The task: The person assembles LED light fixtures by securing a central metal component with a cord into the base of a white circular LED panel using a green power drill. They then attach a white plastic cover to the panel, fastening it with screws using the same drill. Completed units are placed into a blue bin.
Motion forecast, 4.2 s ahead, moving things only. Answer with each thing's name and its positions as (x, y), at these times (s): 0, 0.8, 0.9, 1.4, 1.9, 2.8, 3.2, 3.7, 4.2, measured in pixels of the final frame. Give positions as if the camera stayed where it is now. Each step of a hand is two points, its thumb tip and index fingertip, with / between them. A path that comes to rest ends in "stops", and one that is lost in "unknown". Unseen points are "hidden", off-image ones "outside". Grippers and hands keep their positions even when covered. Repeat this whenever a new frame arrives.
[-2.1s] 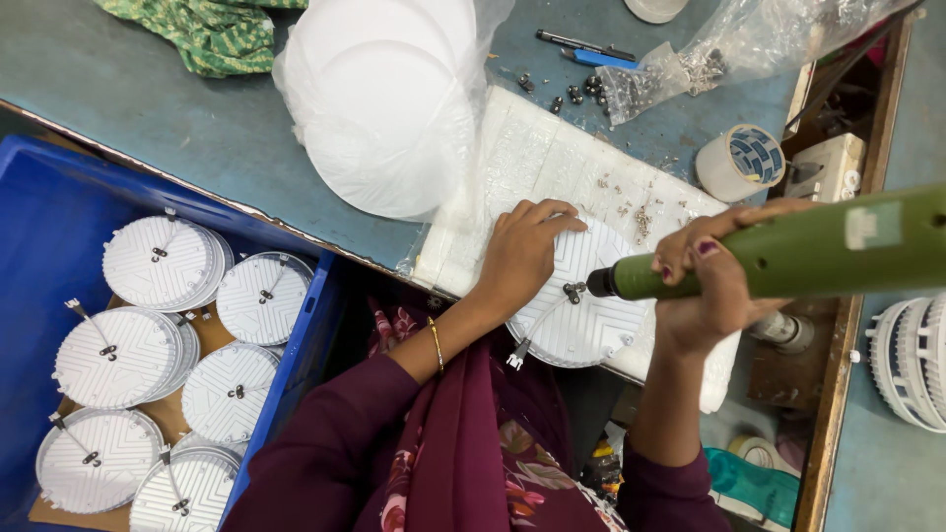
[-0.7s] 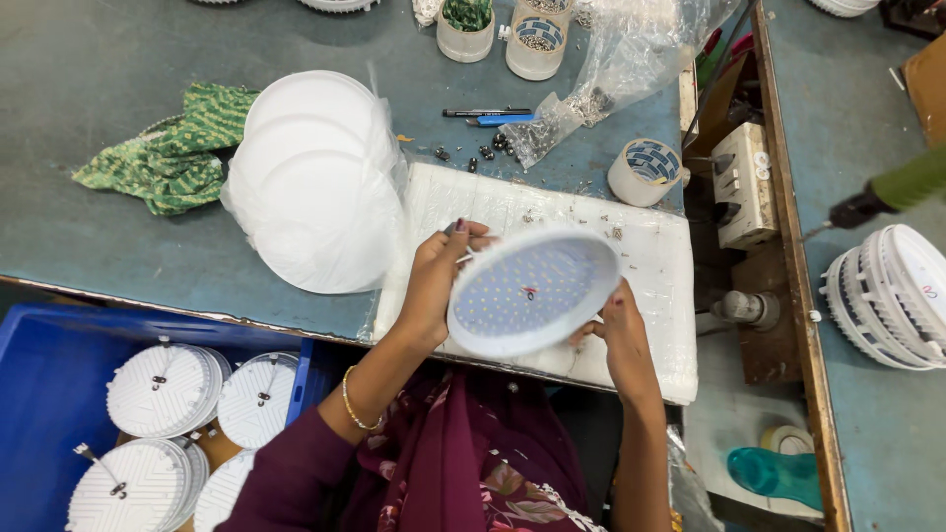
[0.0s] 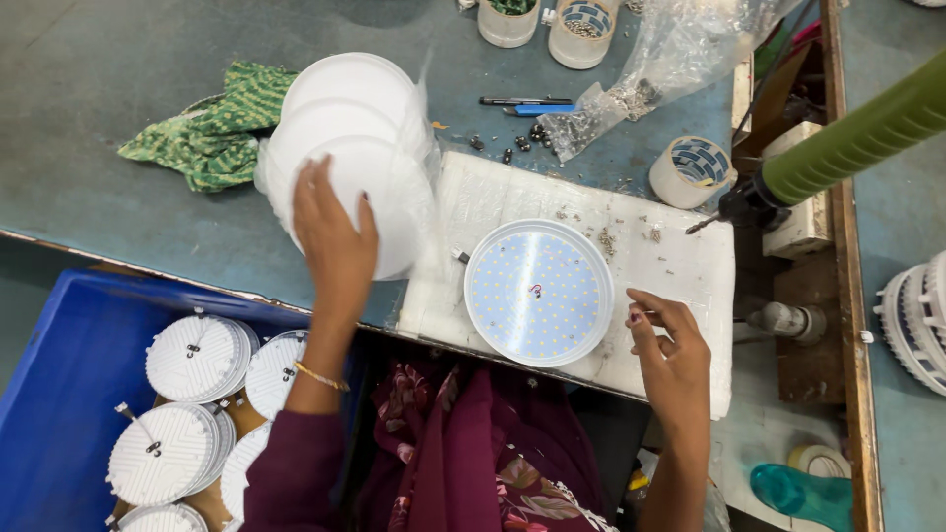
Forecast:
round white plastic cover: (359, 207) (272, 87) (358, 156) (551, 315) (664, 334) (611, 339) (599, 350) (581, 338) (664, 382)
left hand: (363, 197)/(325, 153) (169, 76)/(193, 70) (245, 137)/(253, 113) (470, 237)/(464, 220) (211, 169)/(181, 130) (195, 176)/(74, 133) (486, 347)/(494, 267) (517, 334)/(537, 321) (479, 277)/(465, 252)
right hand: (634, 314)/(630, 294) (661, 340)/(659, 324) (652, 337)/(655, 316) (606, 348)/(617, 318) (686, 366)/(692, 338) (643, 363)/(656, 335) (630, 367)/(639, 337) (639, 375)/(653, 331) (744, 422)/(755, 406)

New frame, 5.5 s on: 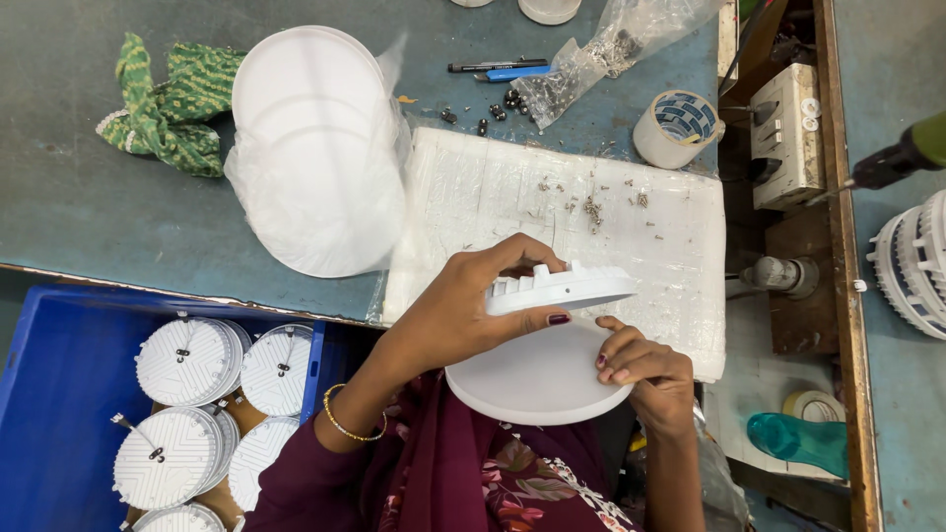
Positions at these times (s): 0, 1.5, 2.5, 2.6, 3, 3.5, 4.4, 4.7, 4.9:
round white LED panel: (550, 291) (546, 332) (468, 305) (462, 303) (491, 286) (511, 302) (518, 310) stops
round white plastic cover: (538, 372) (552, 347) (469, 300) (461, 298) (498, 300) (517, 325) (511, 338) stops
left hand: (560, 322)/(552, 274) (548, 363)/(568, 323) (403, 277)/(410, 249) (395, 274)/(404, 251) (489, 317)/(489, 272) (512, 343)/(519, 293) (528, 344)/(533, 292) (535, 339)/(542, 285) (535, 338)/(543, 286)
right hand: (616, 377)/(621, 380) (587, 332)/(638, 318) (529, 350)/(525, 327) (531, 340)/(522, 318) (561, 148)/(559, 139) (531, 133)/(538, 120) (558, 334)/(550, 328) (558, 329)/(558, 322) (560, 329)/(557, 322)

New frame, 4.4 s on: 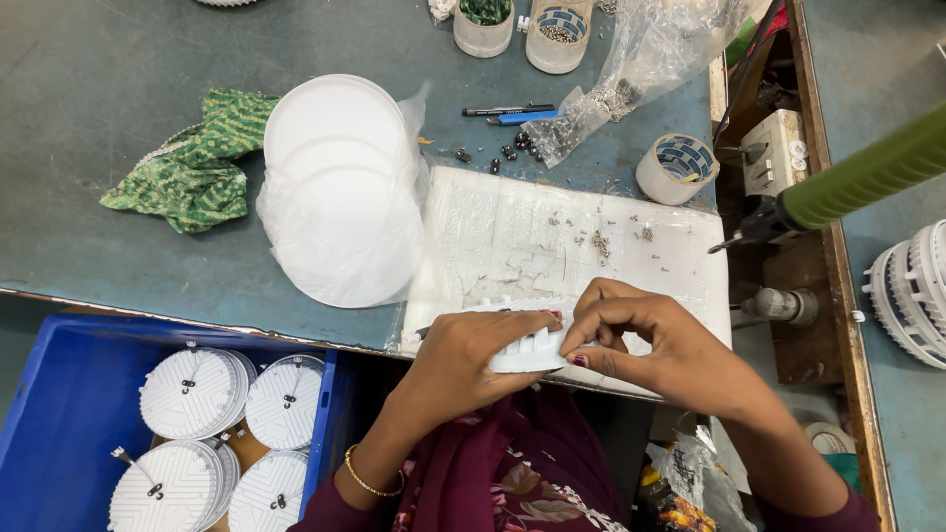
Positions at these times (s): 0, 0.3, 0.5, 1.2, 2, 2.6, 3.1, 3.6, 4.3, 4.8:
green power drill: (854, 180) (854, 180) (854, 180) (920, 197) (825, 335) (800, 314) (783, 331) (882, 262) outside outside
round white LED panel: (532, 340) (532, 336) (535, 337) (540, 327) (544, 326) (544, 330) (541, 326) (531, 325) (525, 284) (532, 383)
round white plastic cover: (529, 366) (532, 362) (535, 362) (545, 348) (545, 348) (545, 350) (543, 343) (535, 339) (525, 280) (531, 407)
small metal screw: (566, 359) (569, 351) (572, 352) (574, 340) (582, 338) (582, 338) (578, 333) (551, 332) hidden hidden
left hand: (545, 373)/(550, 322) (552, 368)/(558, 315) (553, 367)/(559, 316) (555, 357)/(561, 310) (561, 353)/(564, 312) (561, 353)/(566, 309) (559, 350)/(566, 308) (540, 347)/(541, 303) (436, 266)/(463, 246) (514, 397)/(542, 346)
right hand: (576, 363)/(567, 357) (575, 358)/(575, 351) (578, 357)/(574, 351) (918, 147)/outside (820, 288)/(862, 246) (807, 294)/(853, 249) (769, 320)/(814, 270) (813, 220)/(842, 198) (581, 319)/(579, 290) (571, 410)/(553, 368)

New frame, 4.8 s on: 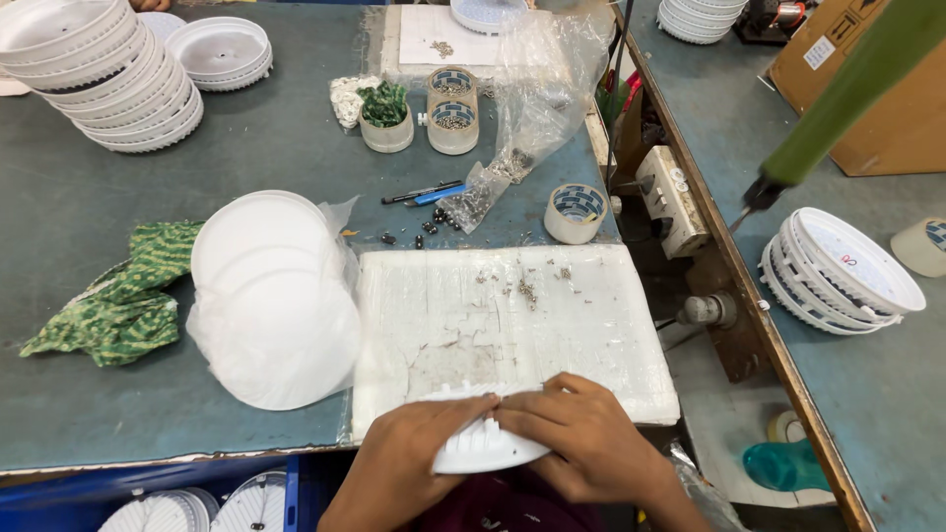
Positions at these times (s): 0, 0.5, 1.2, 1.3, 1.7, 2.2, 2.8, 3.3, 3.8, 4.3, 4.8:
green power drill: (843, 96) (843, 96) (843, 96) (843, 96) (843, 96) (843, 96) (843, 96) (843, 96) (756, 165) (692, 215) (643, 254)
round white LED panel: (485, 439) (477, 444) (484, 423) (488, 426) (488, 421) (484, 418) (484, 419) (487, 420) (506, 412) (507, 405) (502, 404)
round white plastic cover: (488, 464) (492, 492) (495, 456) (497, 460) (496, 451) (492, 446) (493, 444) (498, 448) (508, 430) (515, 422) (510, 419)
left hand: (473, 459)/(487, 400) (472, 467)/(484, 425) (480, 461)/(500, 413) (481, 463)/(503, 413) (472, 455)/(503, 409) (482, 449)/(497, 407) (470, 446)/(491, 404) (497, 456)/(496, 405) (510, 439)/(508, 382) (512, 430)/(512, 383) (510, 422)/(507, 384)
right hand: (527, 457)/(498, 419) (549, 333)/(581, 288) (465, 228)/(469, 208) (469, 212)/(471, 203) (471, 212)/(474, 206) (474, 224)/(464, 215) (462, 236)/(462, 228) (522, 386)/(514, 368) (543, 426)/(534, 407) (632, 326)/(663, 277) (686, 208)/(688, 194)

